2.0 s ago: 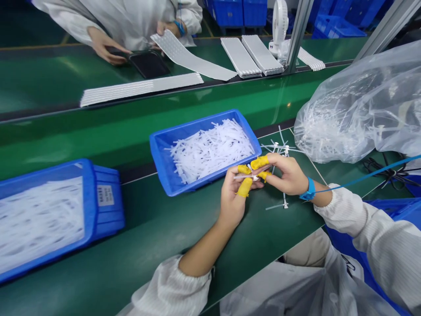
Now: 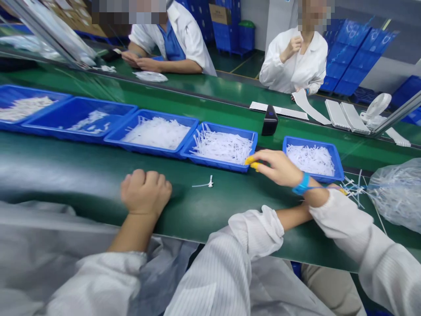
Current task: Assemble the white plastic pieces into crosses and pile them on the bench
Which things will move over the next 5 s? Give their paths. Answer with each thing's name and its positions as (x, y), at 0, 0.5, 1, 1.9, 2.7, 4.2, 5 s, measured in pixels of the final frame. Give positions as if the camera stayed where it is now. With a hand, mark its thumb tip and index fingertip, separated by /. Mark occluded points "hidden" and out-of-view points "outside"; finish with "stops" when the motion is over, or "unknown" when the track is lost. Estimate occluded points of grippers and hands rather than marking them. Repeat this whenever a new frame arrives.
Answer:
white plastic cross connector with tubes: hidden hidden (340, 198) (342, 205) (341, 206) (340, 207) (351, 210)
long white plastic tube: hidden hidden hidden (349, 196) (358, 215) (355, 216) (368, 219)
right hand: (253, 166)/(247, 166) (232, 160)/(230, 157) (317, 157)/(319, 155) (349, 209)/(352, 213) (345, 209)/(347, 208) (344, 209)/(344, 207) (354, 210)/(357, 205)

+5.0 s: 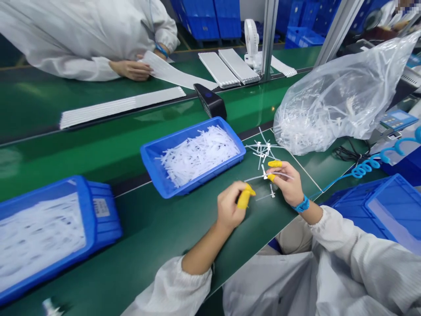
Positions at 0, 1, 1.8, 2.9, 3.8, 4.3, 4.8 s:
left hand: (249, 190)/(252, 191) (265, 198)/(273, 193) (251, 188)/(261, 182) (251, 186)/(262, 178) (245, 184)/(262, 174) stops
right hand: (267, 176)/(270, 166) (202, 164)/(194, 164) (201, 159)/(198, 157) (205, 157)/(202, 155) (196, 163)/(203, 159) (192, 166)/(206, 161) (188, 170)/(208, 161)

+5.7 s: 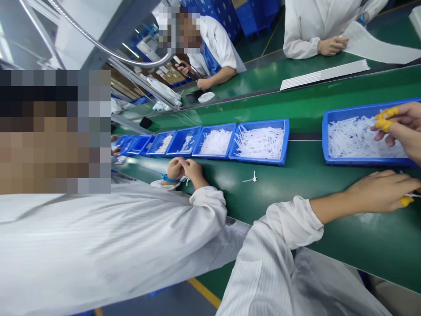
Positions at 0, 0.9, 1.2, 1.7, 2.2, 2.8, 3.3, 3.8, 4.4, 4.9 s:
white plastic cross connector with tubes: hidden (404, 195) (404, 195) (404, 196) (404, 194) (406, 196) (405, 194) (412, 191) outside outside
short white plastic tube: (381, 115) hidden hidden hidden hidden hidden hidden hidden (420, 200) outside
left hand: (406, 195)/(420, 188) (397, 200)/(406, 186) (397, 199)/(408, 186) (395, 197)/(406, 186) (389, 194)/(404, 185) (387, 193)/(401, 186) (390, 193)/(402, 186) (403, 196)/(400, 190) outside/(404, 183) outside/(400, 189)
right hand: (376, 123)/(380, 121) (417, 194)/(409, 190) (418, 197)/(412, 194) (415, 198)/(413, 195) (411, 197)/(418, 192) (416, 202)/(413, 194) (416, 198)/(412, 193) outside outside outside

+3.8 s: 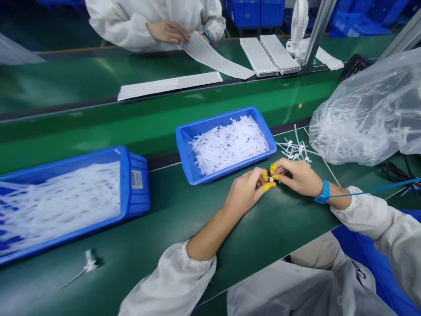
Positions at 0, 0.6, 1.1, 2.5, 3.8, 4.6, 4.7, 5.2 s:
white plastic cross connector with tubes: (271, 179) (272, 176) (274, 179) (273, 179) (266, 190) (257, 182) (258, 184) (260, 182)
short white plastic tube: hidden (271, 188) (277, 191) (281, 190) hidden (262, 170) (256, 172) (259, 180)
left hand: (270, 185)/(266, 182) (272, 178)/(265, 175) (273, 181)/(265, 181) (275, 184)/(268, 185) (114, 194)/(109, 185) (237, 187)/(242, 184) (250, 192)/(256, 190) (257, 190)/(255, 177)
right hand: (277, 176)/(272, 173) (279, 176)/(274, 168) (279, 181)/(279, 173) (276, 182)/(281, 174) (269, 189)/(256, 186) (261, 186)/(261, 183) (261, 188)/(261, 181) (265, 182)/(259, 175)

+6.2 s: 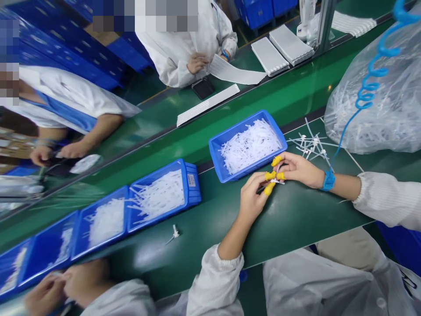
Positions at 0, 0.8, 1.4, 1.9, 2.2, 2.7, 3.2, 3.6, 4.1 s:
short white plastic tube: (280, 183) (278, 183) (278, 170) (278, 166) (278, 171) (279, 183) stops
left hand: (273, 185)/(274, 178) (267, 187)/(266, 182) (269, 185)/(262, 176) (271, 182)/(263, 173) (270, 181)/(266, 173) (269, 180)/(266, 176) (271, 182)/(264, 177) (272, 183)/(262, 172) (273, 183)/(263, 177)
right hand: (278, 178)/(275, 166) (279, 171)/(274, 178) (279, 183)/(272, 179) (278, 178)/(272, 169) (277, 182)/(273, 175) stops

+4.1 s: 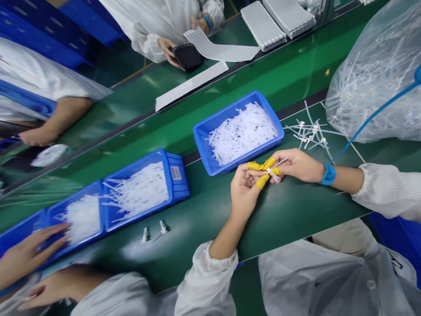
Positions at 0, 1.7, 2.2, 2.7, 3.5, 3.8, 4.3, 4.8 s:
white plastic cross connector with tubes: (163, 229) (175, 225) (233, 171) (235, 160) (283, 166) (281, 168) (273, 168) (225, 158)
left hand: (269, 176)/(258, 169) (178, 231)/(178, 226) (239, 175)/(229, 171) (238, 162)/(229, 162) (281, 169)/(284, 164) (285, 170)/(285, 165) (279, 170)/(277, 166) (223, 157)/(215, 160)

